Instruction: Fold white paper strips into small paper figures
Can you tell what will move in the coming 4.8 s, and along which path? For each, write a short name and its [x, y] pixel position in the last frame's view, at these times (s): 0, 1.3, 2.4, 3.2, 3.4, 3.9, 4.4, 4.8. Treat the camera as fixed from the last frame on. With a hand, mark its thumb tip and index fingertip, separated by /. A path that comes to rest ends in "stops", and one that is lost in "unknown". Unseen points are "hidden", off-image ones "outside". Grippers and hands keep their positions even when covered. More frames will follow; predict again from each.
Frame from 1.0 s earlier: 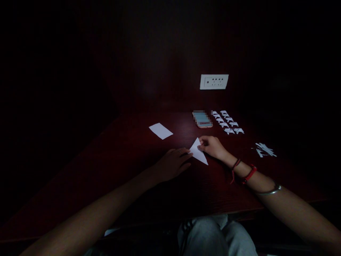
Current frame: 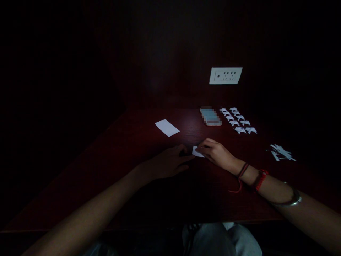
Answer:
left hand: [189, 167]/[196, 157] [191, 163]/[198, 154] [190, 162]/[197, 155] [190, 163]/[198, 152] [190, 162]/[196, 152] [191, 163]/[192, 148] [188, 150]/[193, 145] [191, 155]/[194, 154]
right hand: [201, 153]/[196, 153] [202, 152]/[196, 152] [206, 151]/[199, 148] [205, 152]/[199, 150] [205, 152]/[197, 147] [205, 153]/[197, 150] [207, 152]/[198, 150] [205, 148]/[203, 146]

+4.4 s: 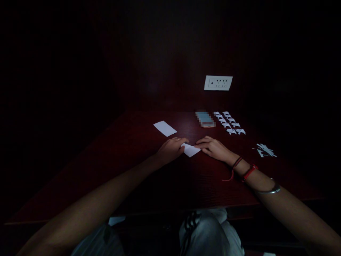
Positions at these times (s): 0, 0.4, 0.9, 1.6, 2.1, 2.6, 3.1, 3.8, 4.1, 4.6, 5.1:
left hand: [185, 147]/[189, 143] [187, 152]/[190, 151] [188, 152]/[192, 152] [185, 153]/[186, 148] [181, 150]/[185, 148] [184, 148]/[182, 149] [184, 147]/[184, 150] [189, 144]/[188, 143] [188, 143]/[188, 146] [187, 143]/[190, 147] [188, 149]/[189, 149]
right hand: [202, 149]/[194, 147] [199, 146]/[198, 144] [198, 147]/[197, 144] [194, 152]/[190, 152] [191, 150]/[188, 151] [190, 150]/[185, 151] [191, 150]/[190, 148] [191, 145]/[190, 143] [193, 144]/[192, 144] [194, 143]/[192, 144] [193, 144]/[193, 148]

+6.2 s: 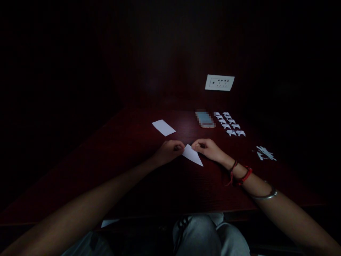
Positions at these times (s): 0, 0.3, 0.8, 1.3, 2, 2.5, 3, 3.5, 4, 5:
white folded paper piece: [192, 154] [190, 156] [192, 157] [184, 141] [192, 153] [190, 155] stops
left hand: [183, 150]/[185, 152] [185, 146]/[186, 149] [187, 145]/[186, 149] [175, 134]/[174, 138] [186, 158]/[189, 158] [188, 159]/[190, 159] [187, 161]/[191, 157] [185, 162]/[191, 153] stops
right hand: [193, 148]/[192, 149] [192, 149]/[190, 151] [191, 149]/[191, 152] [197, 146]/[194, 142] [196, 148]/[195, 142] [195, 157]/[192, 158] [196, 160]/[191, 160] [201, 159]/[191, 163] [200, 152]/[189, 152] [205, 153]/[198, 157]

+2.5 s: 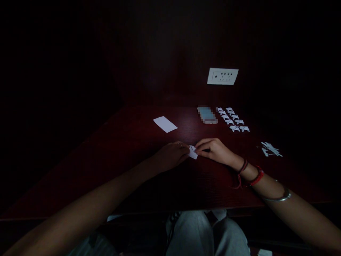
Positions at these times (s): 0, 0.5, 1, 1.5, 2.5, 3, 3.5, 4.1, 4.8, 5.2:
left hand: [190, 156]/[193, 155] [190, 158]/[194, 154] [188, 159]/[194, 150] [187, 159]/[195, 151] [186, 158]/[193, 151] [190, 156]/[194, 149] [190, 151]/[191, 144] [191, 147]/[190, 147] [189, 142]/[189, 145] [187, 141]/[187, 143]
right hand: [198, 153]/[194, 155] [199, 156]/[193, 157] [204, 155]/[194, 160] [203, 148]/[192, 149] [208, 150]/[201, 154] [199, 156]/[193, 149] [197, 151]/[196, 148] [197, 147]/[194, 148] [199, 145]/[200, 147] [201, 141]/[199, 141]

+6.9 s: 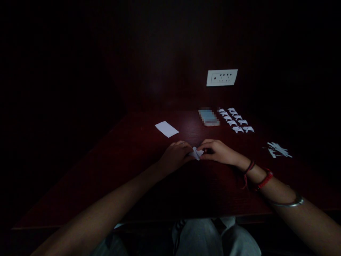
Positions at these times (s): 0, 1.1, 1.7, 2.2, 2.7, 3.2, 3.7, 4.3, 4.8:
left hand: [196, 159]/[196, 153] [190, 153]/[194, 149] [191, 156]/[195, 149] [190, 153]/[192, 155] [177, 160]/[193, 166] [191, 165]/[196, 160] [192, 165]/[195, 161] [194, 159]/[193, 146] [195, 158]/[193, 137]
right hand: [201, 159]/[197, 153] [201, 151]/[196, 148] [204, 149]/[202, 148] [205, 150]/[197, 148] [206, 152]/[194, 151] [204, 152]/[202, 153] [214, 150]/[213, 154] [202, 150]/[200, 141] [203, 143]/[203, 137]

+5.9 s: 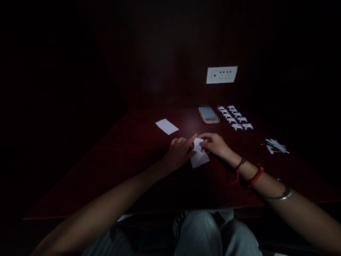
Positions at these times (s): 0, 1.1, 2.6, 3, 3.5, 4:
white folded paper piece: [199, 154] [200, 158] [189, 155] [196, 152] [198, 151] [194, 149]
left hand: [196, 153]/[198, 136] [195, 155]/[195, 151] [188, 143]/[189, 141] [188, 143]/[192, 145] [193, 145]/[192, 144] [190, 144]/[193, 144]
right hand: [201, 144]/[196, 139] [201, 149]/[199, 148] [198, 142]/[196, 142] [198, 144]/[198, 143] [197, 144]/[193, 142] [197, 143]/[193, 142]

